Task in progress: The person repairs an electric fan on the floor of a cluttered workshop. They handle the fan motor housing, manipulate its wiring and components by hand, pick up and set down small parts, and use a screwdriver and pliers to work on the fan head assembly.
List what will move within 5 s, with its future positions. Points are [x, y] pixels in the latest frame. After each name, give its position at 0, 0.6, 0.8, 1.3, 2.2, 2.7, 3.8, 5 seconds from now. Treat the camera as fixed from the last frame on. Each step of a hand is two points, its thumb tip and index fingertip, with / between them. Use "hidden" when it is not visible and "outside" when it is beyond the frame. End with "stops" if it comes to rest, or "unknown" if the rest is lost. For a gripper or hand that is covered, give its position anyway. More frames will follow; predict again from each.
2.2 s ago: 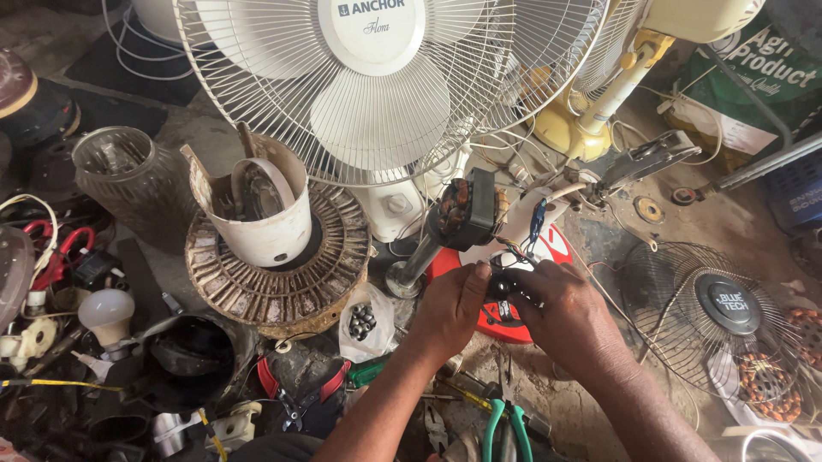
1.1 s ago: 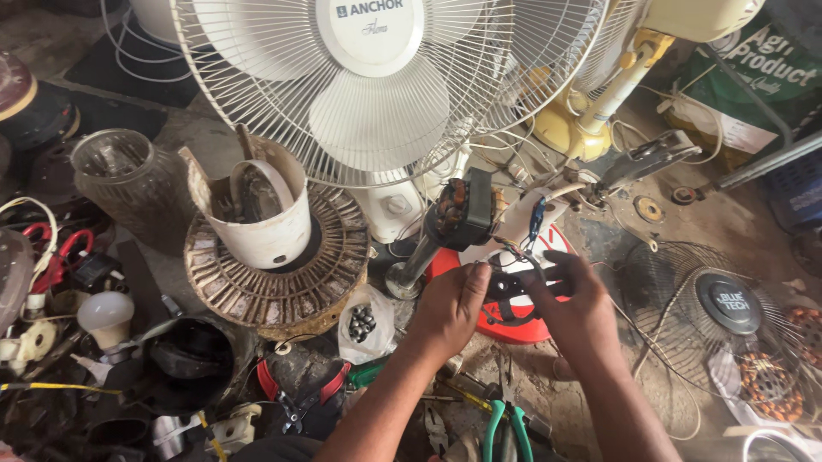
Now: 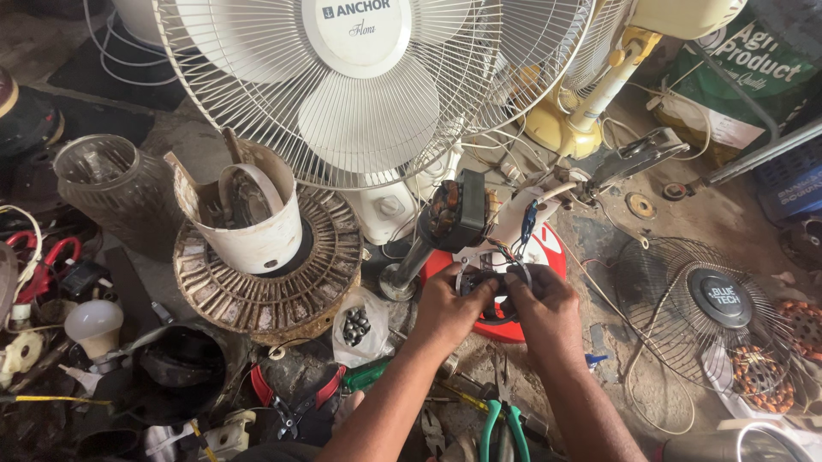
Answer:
round metal motor end cover: [493, 287] [499, 286] [500, 287] [490, 282] [478, 282] [479, 283] [499, 283] [496, 283]
left hand: [492, 284]/[491, 277] [474, 262]/[492, 280] [475, 263]/[492, 280] [486, 281]/[487, 280] [482, 285]/[477, 268] [482, 288]/[471, 271] [501, 300]/[493, 279] [500, 288]/[492, 271]
right hand: [512, 278]/[511, 274] [528, 307]/[499, 293] [487, 296]/[469, 285] [509, 286]/[504, 279] [544, 323]/[533, 306] [552, 318]/[542, 310] [511, 281]/[514, 282] [550, 288]/[554, 278]

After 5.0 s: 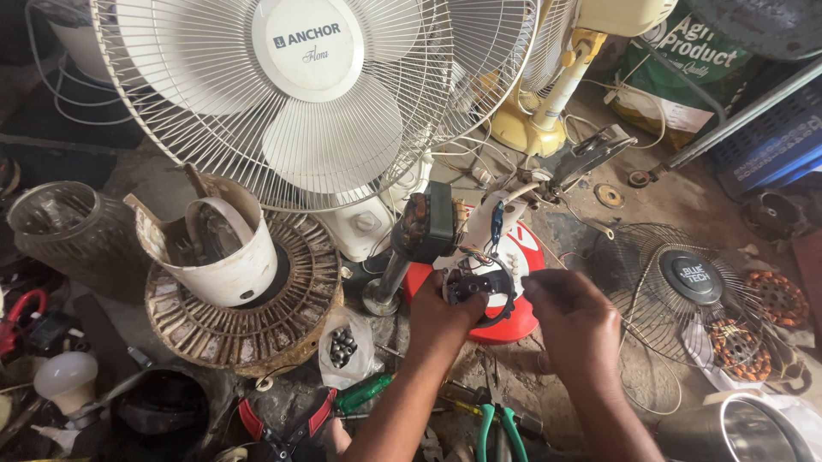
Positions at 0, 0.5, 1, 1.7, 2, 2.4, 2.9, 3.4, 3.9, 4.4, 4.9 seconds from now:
right hand: [530, 287]/[533, 277] [497, 288]/[504, 277] [499, 288]/[504, 275] [498, 287]/[502, 278] [499, 287]/[501, 275] stops

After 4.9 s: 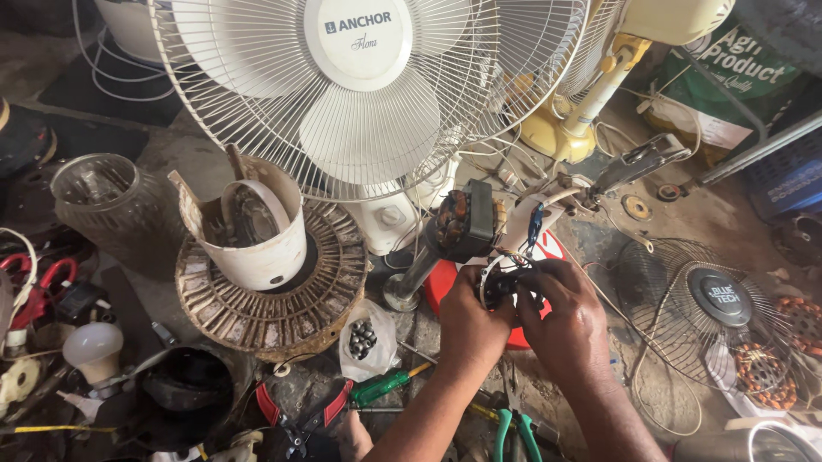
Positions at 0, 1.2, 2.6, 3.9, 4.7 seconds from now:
yellow-handled screwdriver: [484, 411] [484, 411] [569, 303] [553, 299] [547, 301]
right hand: [524, 292]/[524, 276] [576, 333]/[568, 328] [582, 319]/[570, 293] [565, 320]/[563, 306] [551, 303]/[548, 299]

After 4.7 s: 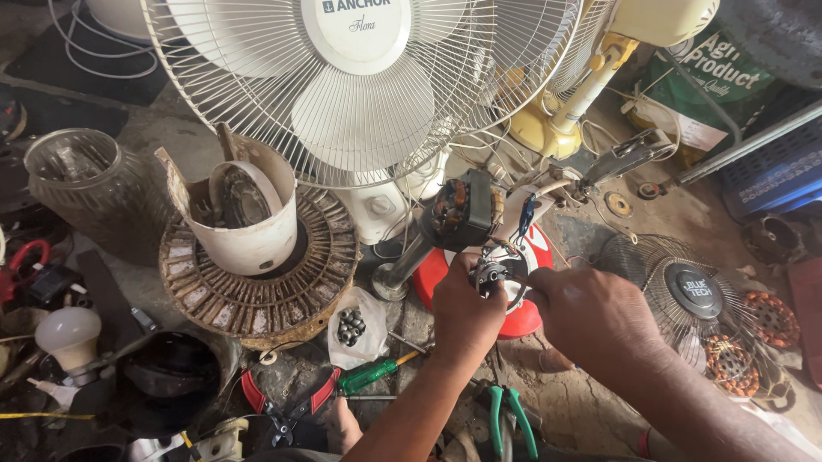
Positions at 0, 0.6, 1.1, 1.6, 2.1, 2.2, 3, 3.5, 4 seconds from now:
yellow-handled screwdriver: [537, 289] [548, 290] [546, 289] [549, 294] [536, 289] [526, 284] stops
right hand: [538, 294]/[534, 290] [543, 297]/[540, 283] [539, 296]/[544, 284] [532, 300]/[536, 287] [525, 295]/[525, 288] [515, 282]/[517, 285] [526, 294]/[531, 288] [521, 281]/[527, 298] [533, 286]/[533, 291]

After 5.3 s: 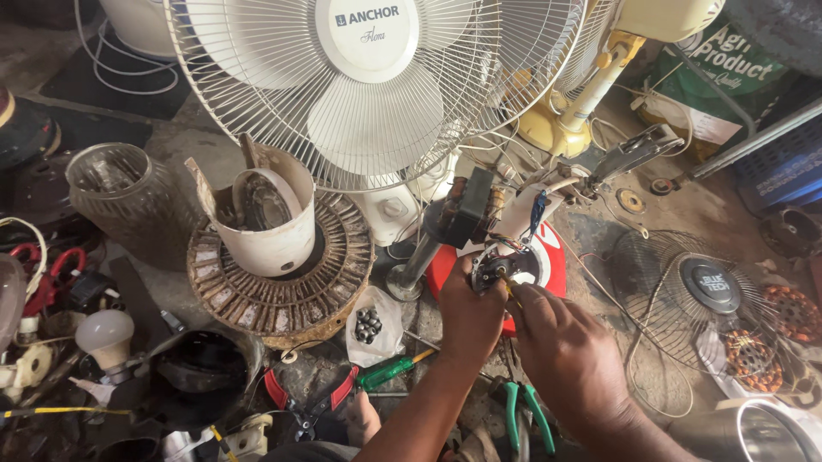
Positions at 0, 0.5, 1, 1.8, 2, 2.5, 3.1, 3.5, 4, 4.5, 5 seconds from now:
round metal motor end cover: [503, 273] [504, 282] [510, 291] [502, 290] [498, 286] [500, 284] [501, 284] [514, 277] [506, 265] [485, 271] [478, 264]
yellow-handled screwdriver: [512, 295] [534, 291] [553, 285] [539, 296] [535, 296] [532, 310] [551, 185] [499, 184] [499, 179] [615, 301] [542, 415]
black motor stator with copper windings: [467, 208] [467, 208] [467, 208] [467, 208] [467, 208] [467, 208] [467, 208] [459, 200] [452, 199] stops
left hand: [502, 280]/[497, 259] [496, 273]/[495, 262] [464, 254]/[520, 262] [465, 270]/[507, 264] [460, 268]/[502, 260] [459, 269]/[497, 258] [466, 262]/[498, 250] [469, 248]/[505, 243] [460, 246]/[500, 242] [441, 242]/[483, 240] [433, 233]/[473, 232]
right hand: [516, 318]/[521, 289] [532, 302]/[540, 282] [569, 276]/[556, 267] [542, 297]/[538, 282] [538, 295]/[535, 283] [532, 308]/[536, 294] [522, 200]/[541, 146] [470, 235]/[478, 172] [466, 219]/[481, 141] [655, 271]/[615, 277] [529, 402]/[526, 384]

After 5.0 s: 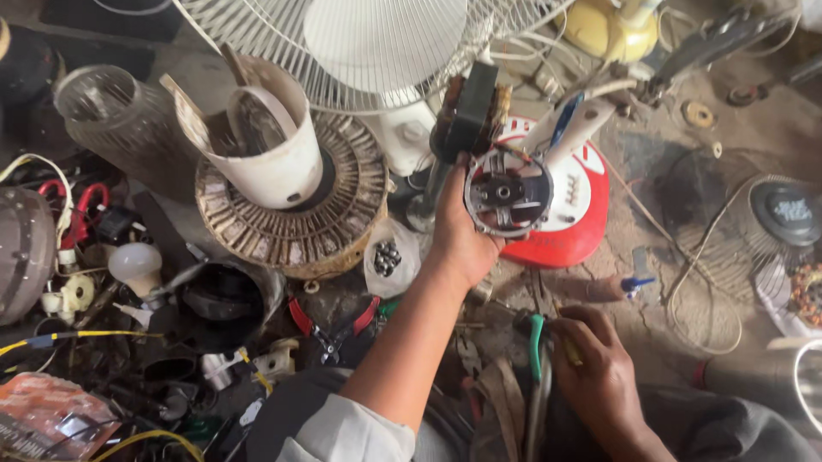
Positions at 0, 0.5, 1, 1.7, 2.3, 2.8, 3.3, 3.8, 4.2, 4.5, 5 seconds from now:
round metal motor end cover: [506, 193] [508, 194] [512, 195] [514, 187] [511, 184] [514, 178] [526, 180] stops
yellow-handled screwdriver: [569, 346] [495, 332] stops
green-handled screwdriver: [389, 308] [434, 313] [478, 317] [579, 235] [599, 210] [568, 224] [565, 200] [561, 202] [558, 209] [552, 209] [557, 216]
left hand: [457, 159]/[502, 156] [462, 162]/[507, 158] [472, 159]/[512, 159] [476, 152]/[515, 155] [475, 148]/[514, 152] [482, 148]/[511, 144] [491, 161]/[522, 158] [503, 164]/[533, 158] [502, 166]/[534, 165] [502, 167]/[533, 166] [502, 167]/[529, 171]
right hand: [555, 334]/[553, 316] [423, 338]/[413, 320] [477, 318]/[488, 297] [583, 232]/[634, 189] [606, 211]/[657, 184] [622, 232]/[608, 197] [597, 216]/[593, 182] [618, 217]/[593, 181] [615, 229]/[600, 199] [602, 225]/[579, 197] [592, 215]/[585, 206]

